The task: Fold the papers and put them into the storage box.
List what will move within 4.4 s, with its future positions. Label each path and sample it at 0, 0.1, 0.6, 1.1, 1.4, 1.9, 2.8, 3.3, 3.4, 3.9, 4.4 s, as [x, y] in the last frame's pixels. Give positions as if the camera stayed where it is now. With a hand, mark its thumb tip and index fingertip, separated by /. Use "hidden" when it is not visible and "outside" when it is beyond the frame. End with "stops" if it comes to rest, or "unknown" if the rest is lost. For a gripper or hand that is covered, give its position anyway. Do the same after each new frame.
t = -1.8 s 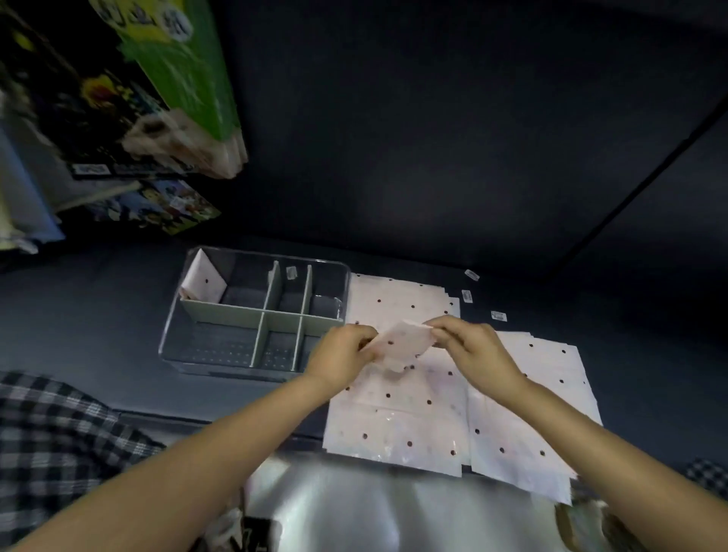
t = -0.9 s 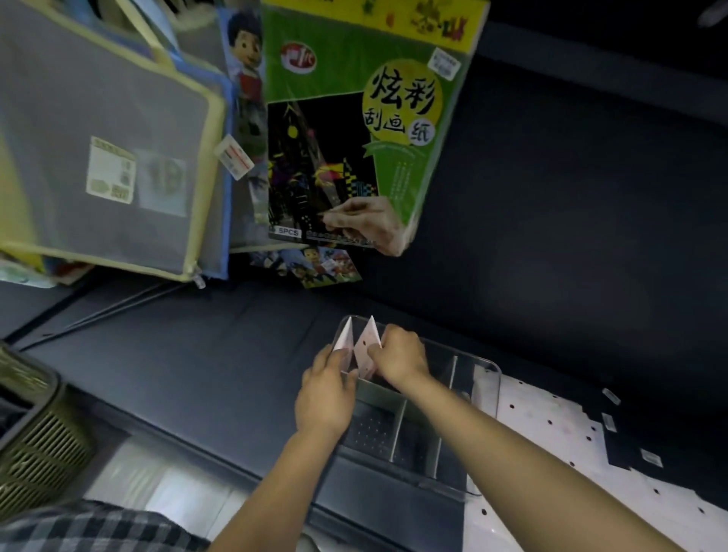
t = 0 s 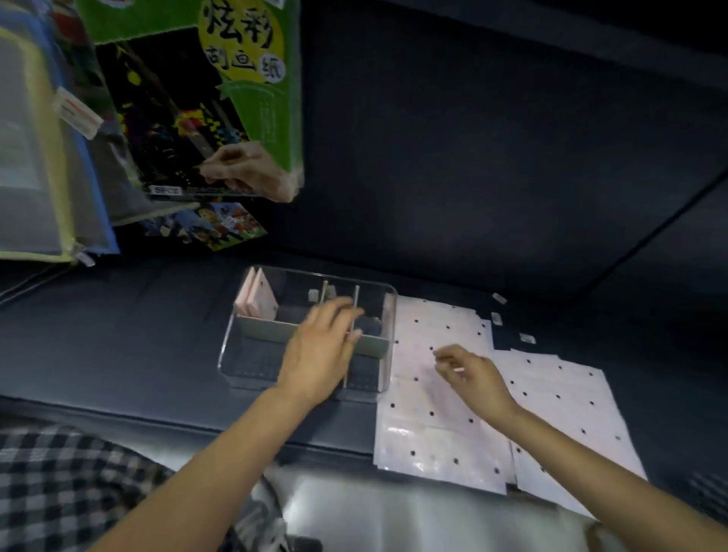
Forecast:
pink polka-dot bag: [438, 404] [438, 404] [472, 432] [507, 409] [483, 397] [469, 412] [478, 411] [484, 412] [477, 410] [470, 424] [486, 436]
left hand: [354, 330]/[356, 310] [406, 394]/[412, 373] [410, 481]/[420, 444] [436, 374]/[438, 352] [446, 412]/[450, 385] [444, 474]/[450, 426] [441, 449]/[440, 405] [456, 444]/[463, 405] [457, 461]/[459, 414] [450, 486]/[456, 434] [467, 463]/[456, 431]
right hand: [437, 365]/[433, 354] [463, 431]/[462, 399] [509, 467]/[500, 470] [554, 361]/[511, 378] [509, 358]/[498, 359] [470, 485]/[463, 442] [503, 422]/[484, 411] [488, 391]/[480, 380] [487, 392]/[482, 371] [489, 446]/[485, 407] [518, 468]/[515, 463]

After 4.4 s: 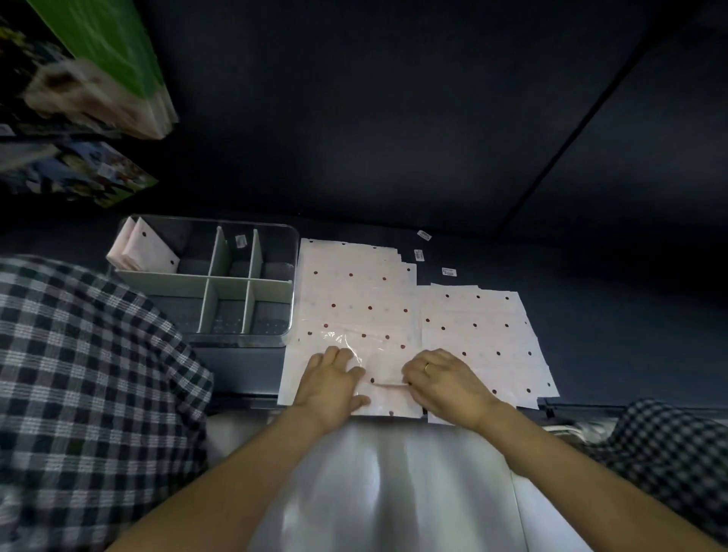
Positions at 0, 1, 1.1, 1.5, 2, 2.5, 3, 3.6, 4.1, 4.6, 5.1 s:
pink polka-dot bag: [370, 362] [380, 358] [380, 358] [373, 360] [377, 360] [371, 325] [245, 258] [172, 241] [179, 251] stops
pink polka-dot bag: hidden hidden hidden hidden hidden [346, 367] [346, 367] [346, 367] [346, 367] [346, 367] [362, 363]
left hand: [370, 392]/[364, 364] [372, 390]/[376, 361] [380, 410]/[386, 368] [375, 423]/[390, 375] [374, 411]/[378, 374] [350, 323]/[353, 323] [207, 262]/[207, 263] [129, 268]/[116, 243] [178, 264]/[184, 257] [285, 422]/[316, 379] [318, 356]/[324, 367]
right hand: [417, 390]/[413, 385] [396, 355]/[411, 367] [395, 356]/[406, 373] [387, 353]/[378, 340] [396, 384]/[391, 364] [393, 294]/[388, 303] [240, 235]/[248, 243] [146, 237]/[165, 242] [206, 262]/[213, 254] [384, 429]/[379, 371] [407, 374]/[428, 383]

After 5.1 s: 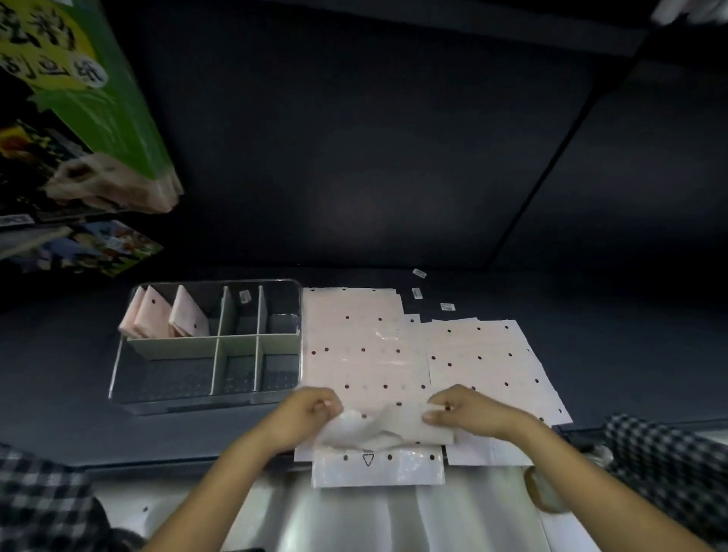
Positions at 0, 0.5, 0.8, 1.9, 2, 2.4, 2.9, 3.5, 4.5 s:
pink polka-dot bag: [375, 410] [371, 371] [370, 378] [389, 387] [390, 386] [374, 386] [380, 396] [386, 421] [366, 404]
left hand: [332, 407]/[339, 418] [365, 413]/[368, 380] [363, 433]/[365, 391] [351, 385]/[368, 359] [352, 392]/[370, 360] [372, 435]/[375, 401] [354, 428]/[357, 401] [365, 461]/[375, 444] [373, 477]/[380, 421]
right hand: [420, 416]/[442, 423] [412, 330]/[417, 314] [385, 442]/[379, 411] [422, 374]/[415, 382] [415, 368]/[409, 376] [399, 414]/[386, 399] [430, 412]/[423, 401] [401, 470]/[392, 430] [388, 446]/[377, 421]

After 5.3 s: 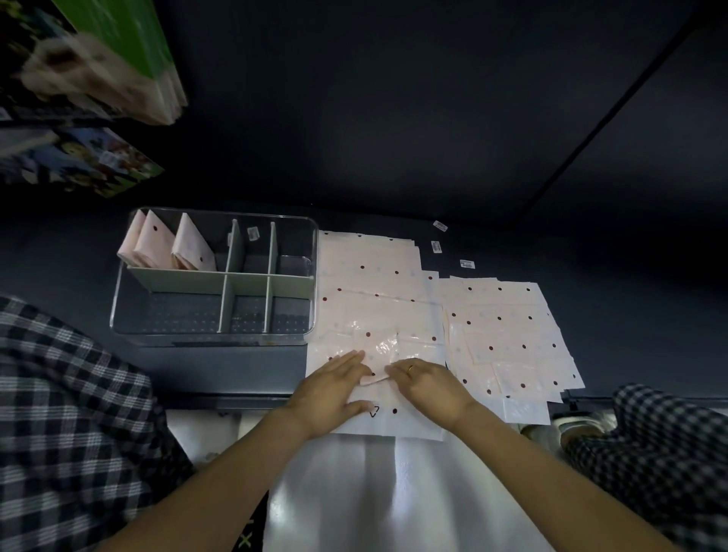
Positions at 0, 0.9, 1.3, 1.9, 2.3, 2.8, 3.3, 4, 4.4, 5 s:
pink polka-dot bag: [192, 245] [192, 245] [171, 241] [149, 238] stops
pink polka-dot bag: [374, 355] [237, 221] [205, 239] [177, 243] stops
pink polka-dot bag: hidden [376, 360] [376, 360] [376, 360] [376, 360] [376, 360] [393, 351] [371, 322] [381, 326] [383, 319]
left hand: [375, 400]/[374, 365] [195, 263]/[181, 239] [169, 266]/[156, 244] [160, 278]/[150, 259] [254, 305]/[259, 293] [320, 421]/[353, 378] [376, 360]/[379, 351] [369, 377]/[367, 340] [366, 368]/[364, 329] [353, 371]/[352, 332]
right hand: [417, 412]/[398, 379] [246, 216]/[253, 224] [199, 232]/[203, 234] [171, 236]/[172, 251] [343, 302]/[342, 297] [419, 436]/[418, 376] [446, 355]/[455, 374] [415, 301]/[418, 275] [423, 362]/[418, 332] [442, 353]/[439, 353]

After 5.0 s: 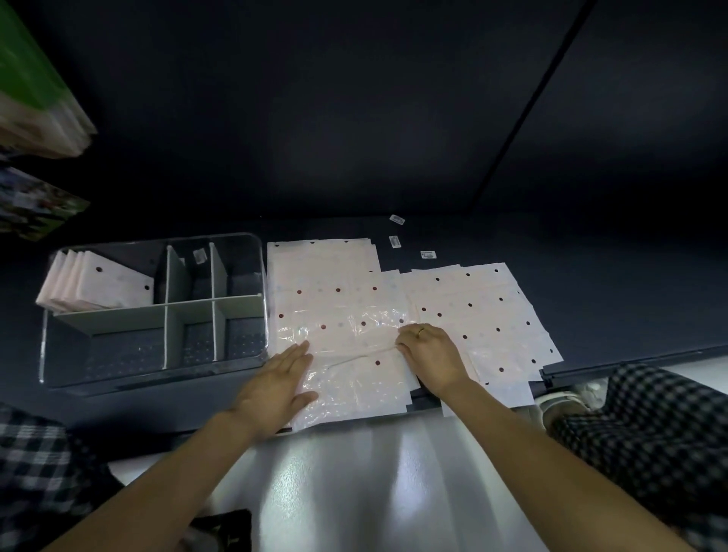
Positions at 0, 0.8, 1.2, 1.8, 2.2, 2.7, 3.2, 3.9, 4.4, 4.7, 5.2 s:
pink polka-dot bag: [347, 324] [348, 366] [352, 366] [371, 338] [351, 342] [354, 341] [360, 364] [344, 360] stops
left hand: [318, 386]/[314, 344] [317, 394]/[314, 393] [321, 396]/[326, 374] [338, 357]/[347, 327] [350, 381]/[353, 345] [316, 372]/[320, 346] [353, 396]/[354, 367] [320, 382]/[320, 390] [346, 428]/[338, 373] [333, 430]/[340, 374] [327, 432]/[344, 386]
right hand: [410, 351]/[408, 352] [402, 392]/[406, 395] [400, 385]/[393, 379] [402, 319]/[401, 321] [358, 364]/[351, 342] [421, 375]/[409, 358] [375, 395]/[377, 391] [359, 369]/[373, 376] [356, 364]/[365, 371] [345, 379]/[342, 359] [363, 400]/[358, 385]

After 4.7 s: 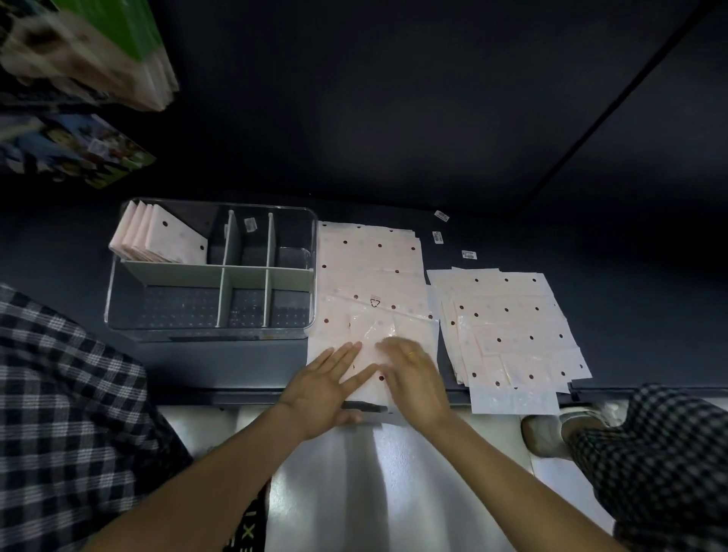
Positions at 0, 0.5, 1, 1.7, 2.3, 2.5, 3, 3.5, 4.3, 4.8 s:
pink polka-dot bag: [373, 346] [375, 346] [375, 334] [282, 236] [218, 240] [194, 234] [183, 238] stops
pink polka-dot bag: [370, 381] [370, 381] [370, 381] [370, 381] [370, 381] [370, 381] [370, 381] [368, 360] [380, 371] [388, 331]
left hand: [365, 410]/[377, 358] [360, 411]/[379, 369] [369, 383]/[373, 339] [210, 238]/[216, 225] [152, 255]/[102, 225] [157, 254]/[108, 227] [166, 248]/[122, 214] [323, 427]/[340, 378] [326, 415]/[353, 394] [366, 337]/[360, 304]
right hand: [382, 363]/[380, 343] [396, 386]/[393, 371] [411, 375]/[397, 352] [272, 216]/[279, 222] [188, 229]/[200, 229] [146, 222]/[159, 252] [203, 216]/[214, 206] [420, 400]/[431, 408] [443, 387]/[438, 370] [468, 284]/[435, 305]

